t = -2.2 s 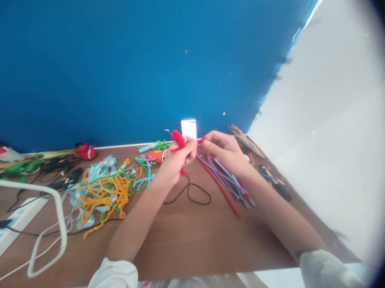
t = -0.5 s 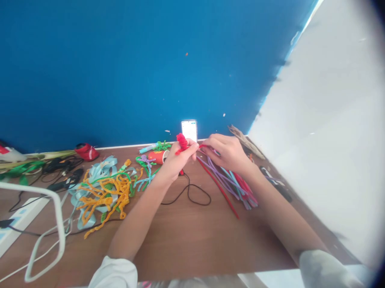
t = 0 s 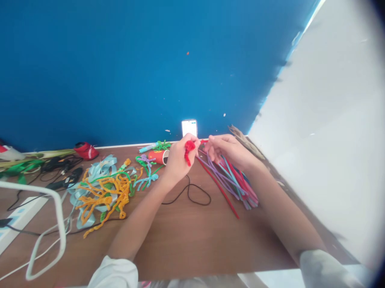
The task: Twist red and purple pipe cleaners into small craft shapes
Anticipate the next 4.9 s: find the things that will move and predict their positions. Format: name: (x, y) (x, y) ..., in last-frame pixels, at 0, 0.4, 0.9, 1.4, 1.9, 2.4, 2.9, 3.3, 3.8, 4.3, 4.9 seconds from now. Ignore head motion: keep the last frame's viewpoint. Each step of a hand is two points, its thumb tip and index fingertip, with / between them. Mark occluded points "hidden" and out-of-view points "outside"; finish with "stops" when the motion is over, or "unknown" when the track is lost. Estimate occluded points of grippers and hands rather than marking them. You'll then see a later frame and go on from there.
red pipe cleaner figure: (189, 147) (190, 147) (186, 144) (193, 150) (190, 148) (183, 143) (195, 152) (197, 159) (185, 145) (192, 153) (185, 147)
left hand: (201, 143)/(201, 148) (206, 145)/(204, 150) (204, 144)/(199, 153) (197, 144)/(200, 146) (198, 144)/(199, 147) (201, 143)/(197, 149) (195, 148)/(201, 147) (202, 151)/(204, 148) (201, 148)/(197, 155) (201, 147)/(201, 149) (201, 150)/(197, 157)
right hand: (209, 137)/(207, 151) (205, 144)/(205, 145) (210, 146)/(200, 150) (205, 144)/(206, 146) (203, 146)/(203, 146) (207, 146)/(205, 148) (204, 147)/(204, 149) (206, 147)/(207, 150) (207, 151)/(204, 154) (209, 138)/(207, 149) (206, 151)/(202, 155)

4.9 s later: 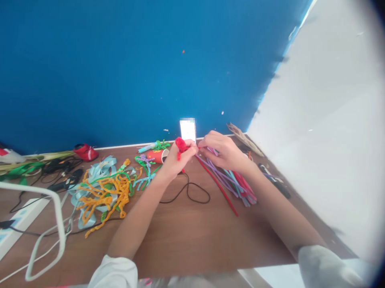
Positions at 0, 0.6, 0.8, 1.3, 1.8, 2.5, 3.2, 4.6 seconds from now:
red pipe cleaner figure: (182, 146) (193, 155) (193, 154) (182, 148) (184, 151) (194, 159) (190, 156) (191, 156)
left hand: (198, 149)/(194, 156) (199, 148)/(200, 148) (199, 148)/(198, 149) (201, 149)/(198, 155) (199, 145)/(197, 150) (199, 150)/(198, 153) (198, 148)/(197, 150) (202, 149)/(201, 155)
right hand: (203, 150)/(199, 153) (201, 143)/(200, 146) (200, 144)/(200, 145) (204, 146)/(200, 149) (205, 138)/(201, 141) (201, 145)/(203, 147) (206, 136)/(203, 144) (205, 146)/(206, 153)

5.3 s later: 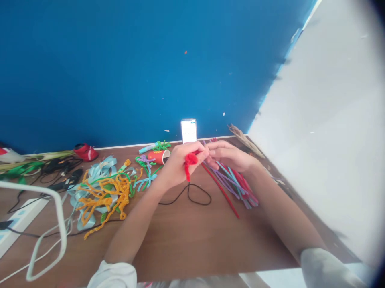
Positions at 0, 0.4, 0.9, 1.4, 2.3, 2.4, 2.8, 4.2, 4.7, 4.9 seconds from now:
red pipe cleaner figure: (191, 159) (194, 160) (191, 143) (192, 143) (198, 153) (197, 154) (188, 144) (184, 140) (196, 133) (193, 137)
left hand: (210, 154)/(207, 160) (211, 156)/(202, 164) (203, 145)/(201, 148) (200, 145)/(196, 151) (202, 151)/(202, 152) (200, 151)/(200, 153) (201, 146)/(195, 163) (200, 143)/(196, 150) (190, 135)/(189, 135) (187, 133)/(189, 139)
right hand: (208, 154)/(212, 160) (210, 160)/(220, 166) (213, 150)/(220, 158) (201, 149)/(203, 162) (204, 149)/(205, 156) (203, 149)/(204, 158) (202, 154)/(202, 165) (205, 148)/(206, 154) (213, 135)/(214, 148) (206, 144)/(209, 155)

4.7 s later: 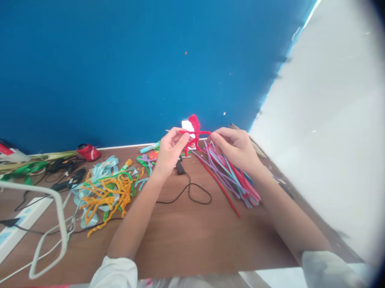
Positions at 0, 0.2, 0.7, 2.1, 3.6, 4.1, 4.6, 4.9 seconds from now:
red pipe cleaner figure: (196, 132) (192, 136) (199, 138) (200, 137) (181, 137) (138, 139) (137, 146) (136, 152)
left hand: (189, 134)/(189, 135) (187, 132)/(189, 138) (195, 137)/(199, 141) (204, 146)/(201, 161) (184, 145)/(183, 141) (136, 139)/(134, 133) (147, 141)/(143, 145) (159, 137)/(156, 141)
right hand: (212, 134)/(213, 147) (205, 143)/(208, 154) (204, 143)/(208, 154) (203, 140)/(204, 147) (206, 146)/(204, 149) (214, 156)/(217, 159) (208, 170)/(209, 166) (209, 168)/(209, 165)

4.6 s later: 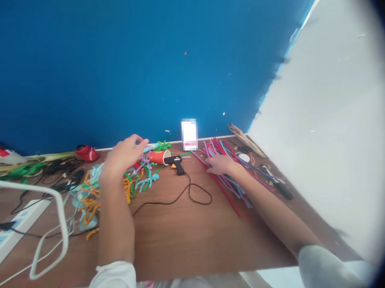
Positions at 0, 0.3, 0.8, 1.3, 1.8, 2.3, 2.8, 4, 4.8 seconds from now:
red pipe cleaner figure: (137, 147) (136, 153) (135, 163) stops
purple pipe cleaner: hidden hidden hidden (213, 140) (214, 138) (210, 147) (197, 147) (198, 144) (201, 145)
purple pipe cleaner: hidden hidden hidden (216, 135) (206, 146) (199, 152) (201, 150) (204, 145) (204, 145)
left hand: (148, 141)/(143, 146) (160, 138)/(156, 142) (190, 148)/(188, 153) (201, 158)/(200, 162) (211, 152)/(213, 151) (206, 157)/(210, 154) (208, 148)/(208, 157) (205, 143)/(209, 152) (204, 147)/(206, 151)
right hand: (208, 171)/(209, 167) (209, 169)/(209, 166) (211, 166)/(206, 162) (217, 144)/(214, 144) (207, 142)/(203, 141) (204, 148)/(199, 143) (204, 154)/(195, 146) (209, 147)/(197, 144) (210, 147)/(200, 144)

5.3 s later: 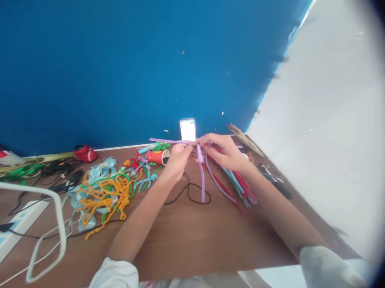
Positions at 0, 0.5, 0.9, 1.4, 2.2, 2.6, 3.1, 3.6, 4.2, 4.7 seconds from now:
right hand: (205, 147)/(198, 149) (204, 142)/(196, 140) (201, 145)/(196, 145) (201, 149)/(195, 147) (207, 143)/(203, 143) (205, 143)/(200, 143) (207, 144)/(199, 145) (207, 142)/(202, 142) (201, 146)/(196, 146) (200, 147)/(194, 146)

